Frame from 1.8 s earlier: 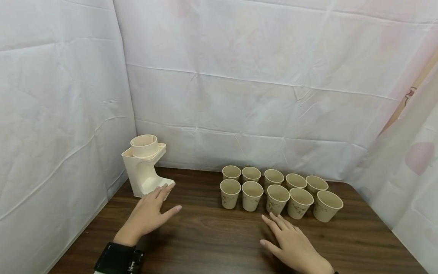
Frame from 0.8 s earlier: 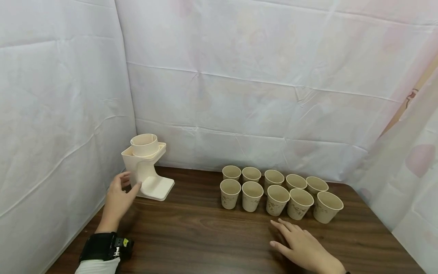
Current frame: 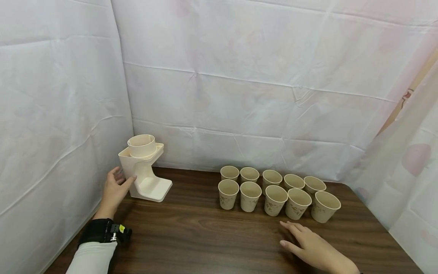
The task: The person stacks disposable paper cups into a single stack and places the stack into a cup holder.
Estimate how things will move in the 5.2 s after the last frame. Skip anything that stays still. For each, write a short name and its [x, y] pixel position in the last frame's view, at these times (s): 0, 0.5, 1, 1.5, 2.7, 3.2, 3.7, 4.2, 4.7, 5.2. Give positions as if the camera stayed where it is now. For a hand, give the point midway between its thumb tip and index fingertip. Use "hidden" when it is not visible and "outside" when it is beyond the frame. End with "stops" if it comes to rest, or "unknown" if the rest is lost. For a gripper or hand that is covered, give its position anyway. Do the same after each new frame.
cream plastic cup holder: [141, 167] [141, 167] [141, 167] [143, 169] [158, 182] [163, 185] [168, 188] stops
left hand: [122, 172] [126, 168] [126, 168] [129, 170] [144, 182] [149, 186] [154, 189] [156, 190] [157, 191] [152, 193]
right hand: [281, 234] [284, 233] [286, 231] [286, 230] [276, 231] [268, 231] [265, 230] [262, 230] stops

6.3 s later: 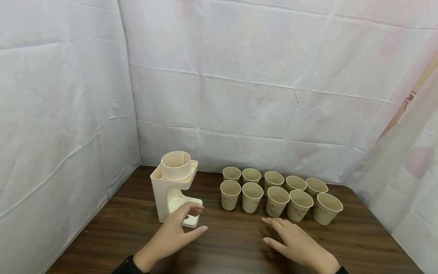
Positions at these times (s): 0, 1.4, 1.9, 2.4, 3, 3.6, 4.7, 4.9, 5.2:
beige printed paper cup: [327, 209] [327, 209] [327, 209] [327, 209] [325, 209] [325, 210] [322, 217] [320, 220] [309, 223]
left hand: [203, 220] [227, 231] [229, 231] [230, 233] [233, 234] [231, 234] [229, 230] stops
right hand: [263, 231] [296, 218] [318, 208] [324, 203] [319, 203] [319, 201] [315, 209] [311, 211] [301, 214]

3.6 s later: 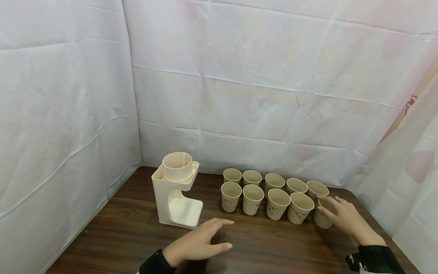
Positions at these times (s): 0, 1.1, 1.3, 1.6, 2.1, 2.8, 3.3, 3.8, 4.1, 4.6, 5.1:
beige printed paper cup: [326, 212] [323, 220] [321, 223] [310, 225] [291, 230] [264, 237] [255, 239] [252, 240] [250, 241] stops
left hand: [232, 236] [230, 232] [229, 232] [231, 232] [235, 233] [241, 236] [247, 241] [249, 241] [247, 242] [247, 245] [248, 246]
right hand: [319, 204] [316, 212] [312, 213] [301, 217] [282, 224] [258, 234] [250, 237] [247, 238] [248, 239] [247, 241] [246, 242]

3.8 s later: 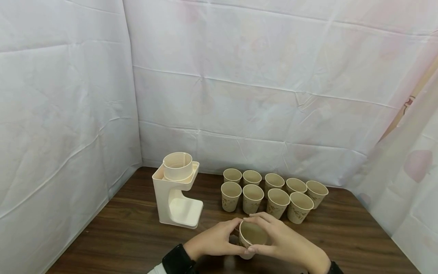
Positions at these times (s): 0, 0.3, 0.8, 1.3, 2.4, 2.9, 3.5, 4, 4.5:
right hand: [247, 237] [248, 238] [247, 240] [246, 241] [270, 220] [290, 204] [296, 202] [294, 202] [291, 202]

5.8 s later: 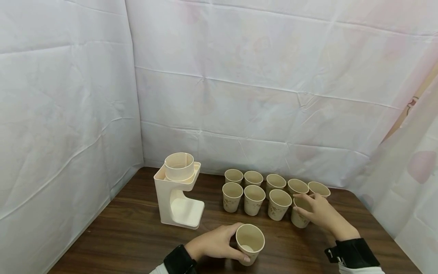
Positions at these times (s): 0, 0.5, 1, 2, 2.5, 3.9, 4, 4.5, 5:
beige printed paper cup: [250, 244] [250, 245] [250, 245] [250, 245] [248, 247] [249, 252] stops
beige printed paper cup: [302, 211] [304, 212] [300, 211] [278, 220] [264, 226] [252, 230] [252, 231] [250, 239] [250, 240]
right hand: [294, 205] [296, 205] [293, 207] [272, 219] [259, 226] [244, 234] [243, 236] [241, 246] [242, 249]

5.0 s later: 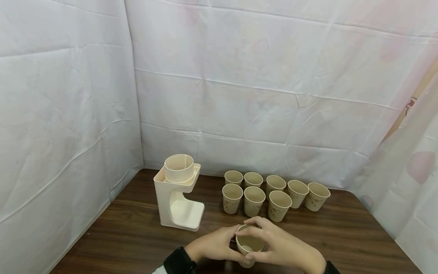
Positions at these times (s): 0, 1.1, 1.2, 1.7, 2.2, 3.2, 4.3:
right hand: [242, 251] [254, 222] [257, 219] [268, 205] [274, 200] stops

